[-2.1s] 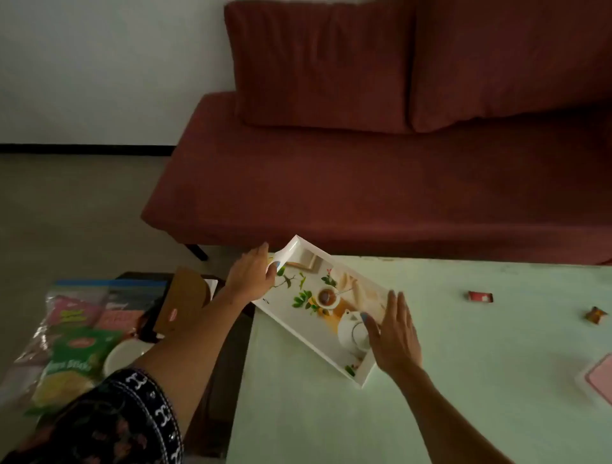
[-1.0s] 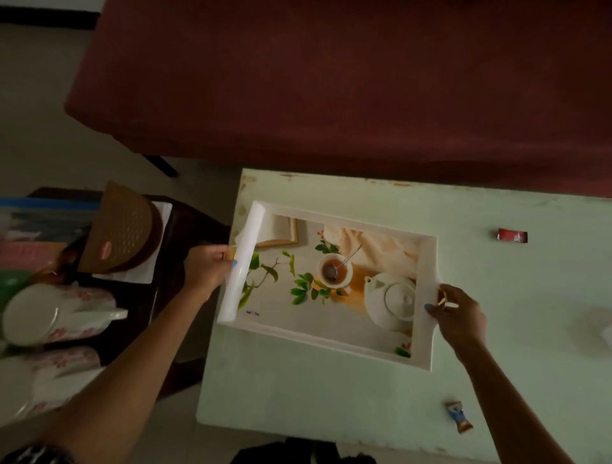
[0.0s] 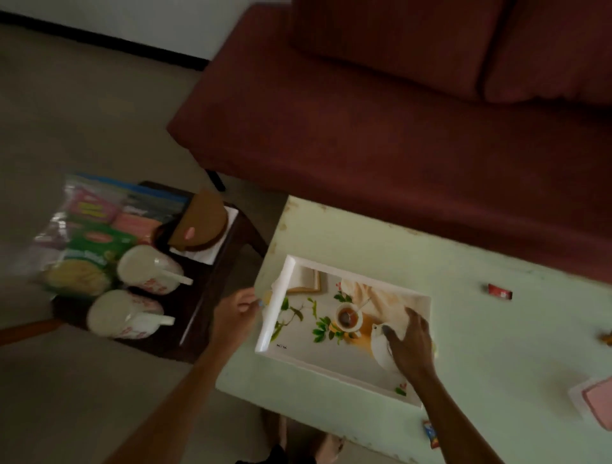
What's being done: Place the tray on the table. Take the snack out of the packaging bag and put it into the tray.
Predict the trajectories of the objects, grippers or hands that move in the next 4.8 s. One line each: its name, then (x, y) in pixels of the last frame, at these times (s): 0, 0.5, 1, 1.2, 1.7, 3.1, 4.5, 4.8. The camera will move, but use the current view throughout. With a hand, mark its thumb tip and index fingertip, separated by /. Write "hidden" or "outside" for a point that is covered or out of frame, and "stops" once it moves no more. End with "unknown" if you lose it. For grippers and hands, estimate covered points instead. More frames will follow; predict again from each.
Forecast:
clear zip bag with blue seal: (105, 234) (105, 234) (127, 248) (129, 250) (126, 175) (342, 321) (382, 341) (365, 343)
left hand: (253, 302)/(251, 292) (34, 317)/(51, 309) (67, 276)/(76, 289) (61, 267)/(75, 275) (32, 194)/(58, 194) (345, 309)/(336, 317) (347, 334)/(352, 297) (340, 334)/(345, 304)
right hand: (381, 324)/(402, 307) (174, 218)/(192, 205) (139, 191)/(151, 179) (138, 193)/(149, 187) (101, 97)/(111, 108) (343, 309)/(340, 320) (387, 314)/(390, 337) (397, 308)/(389, 308)

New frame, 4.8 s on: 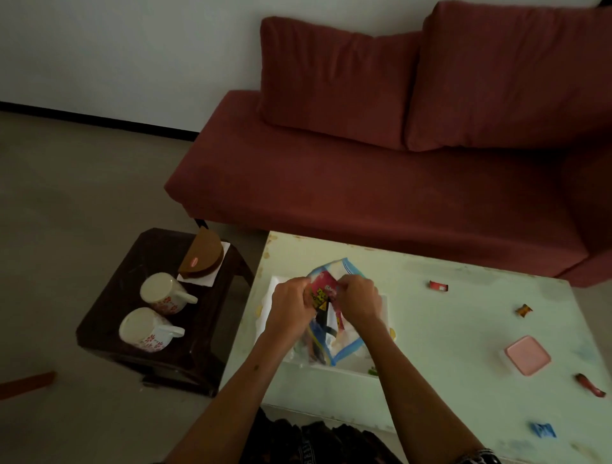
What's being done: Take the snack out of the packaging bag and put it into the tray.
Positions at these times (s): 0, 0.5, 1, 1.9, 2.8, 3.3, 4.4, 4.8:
clear zip bag with blue seal: (330, 314) (322, 290) (331, 288) (352, 301) (335, 295) (347, 305) (314, 293) (309, 293)
pink snack packet: (323, 290) (411, 263) (378, 306) (392, 310) stops
pink snack packet: (333, 272) (333, 272) (333, 272) (333, 272) (333, 272) (333, 272) (395, 272) (360, 305)
black and orange snack packet: (327, 323) (327, 323) (327, 323) (364, 278) (376, 344) (383, 348) stops
left hand: (308, 295)/(309, 279) (290, 286)/(287, 271) (292, 289)/(292, 271) (322, 283)/(320, 272) (298, 291)/(296, 275) (317, 293)/(315, 277) (279, 289)/(275, 272) (270, 288)/(269, 270)
right hand: (344, 282)/(341, 285) (437, 260)/(432, 255) (386, 309)/(389, 310) (380, 278)/(381, 283) (404, 349)/(393, 345) (353, 282)/(357, 294) (406, 274)/(402, 268) (373, 310)/(368, 308)

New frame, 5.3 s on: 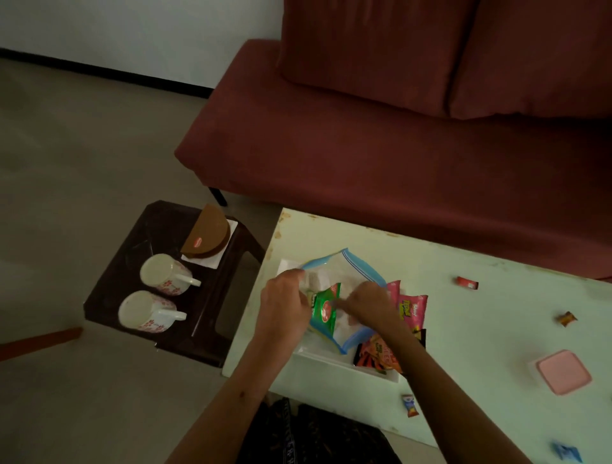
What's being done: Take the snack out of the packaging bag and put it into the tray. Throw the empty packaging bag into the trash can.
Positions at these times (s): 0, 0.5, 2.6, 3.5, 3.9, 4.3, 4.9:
clear zip bag with blue seal: (339, 301) (344, 309) (320, 397) outside outside outside outside
green Soya Sticks packet: (324, 309) (330, 317) hidden (368, 343) stops
left hand: (298, 289)/(303, 267) (298, 300)/(303, 276) (324, 414)/(285, 364) outside outside outside outside
right hand: (331, 298)/(341, 304) (335, 296)/(342, 298) (340, 400)/(336, 388) outside outside outside outside

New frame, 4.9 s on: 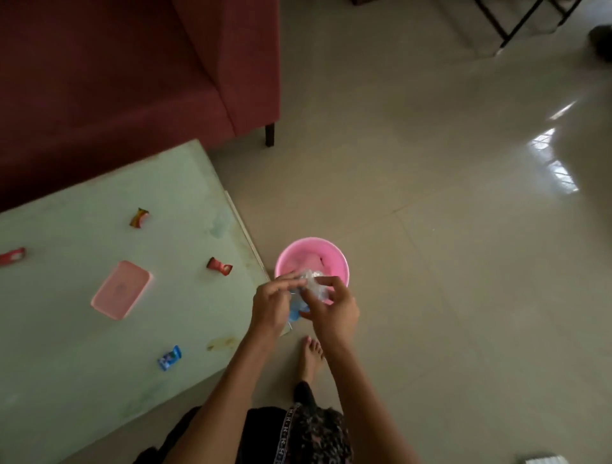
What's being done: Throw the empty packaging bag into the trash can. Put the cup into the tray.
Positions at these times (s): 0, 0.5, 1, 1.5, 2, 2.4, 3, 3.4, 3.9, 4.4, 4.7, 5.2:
clear zip bag with blue seal: (306, 292) (307, 268) (298, 273) (303, 292) (303, 292) (303, 292) hidden hidden hidden hidden hidden hidden
left hand: (293, 289)/(307, 274) (278, 259)/(278, 253) (242, 270)/(243, 266) outside/(8, 336) outside unknown
right hand: (304, 286)/(313, 281) (308, 269)/(309, 262) (309, 257)/(304, 250) (147, 249)/(146, 234) outside outside unknown

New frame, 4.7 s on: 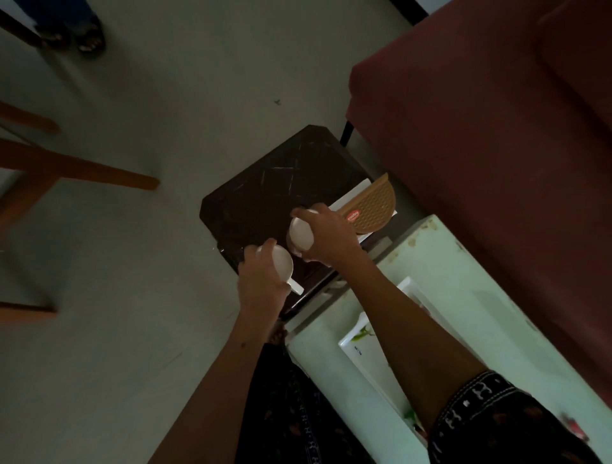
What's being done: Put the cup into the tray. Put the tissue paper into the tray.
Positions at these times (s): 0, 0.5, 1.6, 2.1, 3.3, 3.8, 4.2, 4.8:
white mug with red flowers: (305, 234) (407, 307) (441, 357) (439, 359) (446, 359) stops
white mug with red flowers: (277, 265) (360, 336) (413, 381) (412, 382) hidden (412, 389) stops
brown semicircular napkin holder: (369, 207) (369, 207) (369, 207) (369, 207) (371, 207) (402, 224) (425, 315) (397, 326)
left hand: (289, 287)/(272, 240) (388, 384)/(369, 323) (427, 408)/(422, 365) (427, 410)/(418, 363) (362, 234)/(357, 200) (389, 237)/(383, 225) (418, 330)/(415, 333) (389, 344)/(390, 337)
right hand: (301, 257)/(296, 211) (418, 344)/(409, 285) (442, 385)/(440, 338) (439, 386)/(437, 339) (375, 220)/(377, 225) (413, 228)/(416, 225) (429, 338)/(424, 334) (384, 347)/(391, 345)

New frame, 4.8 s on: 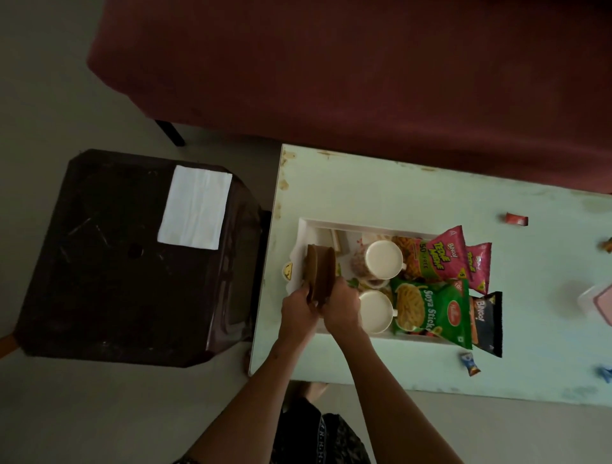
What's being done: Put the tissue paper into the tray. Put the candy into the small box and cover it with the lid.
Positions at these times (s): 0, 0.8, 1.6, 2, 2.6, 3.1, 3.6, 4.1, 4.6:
white tissue paper: (195, 208) (200, 207) (244, 216) (332, 260) (322, 273) (319, 285) stops
left hand: (321, 295)/(320, 287) (194, 227)/(187, 218) (226, 232)/(221, 225) (318, 288)/(317, 276) (324, 304)/(320, 302) (314, 318)/(314, 316) (288, 278)/(281, 282) (286, 270)/(282, 268) (291, 274)/(287, 266)
right hand: (322, 300)/(328, 292) (259, 233)/(273, 226) (242, 230)/(251, 231) (330, 288)/(330, 291) (332, 307)/(329, 305) (337, 316)/(332, 307) (532, 315)/(529, 312) (473, 296)/(464, 295) (476, 299)/(474, 299)

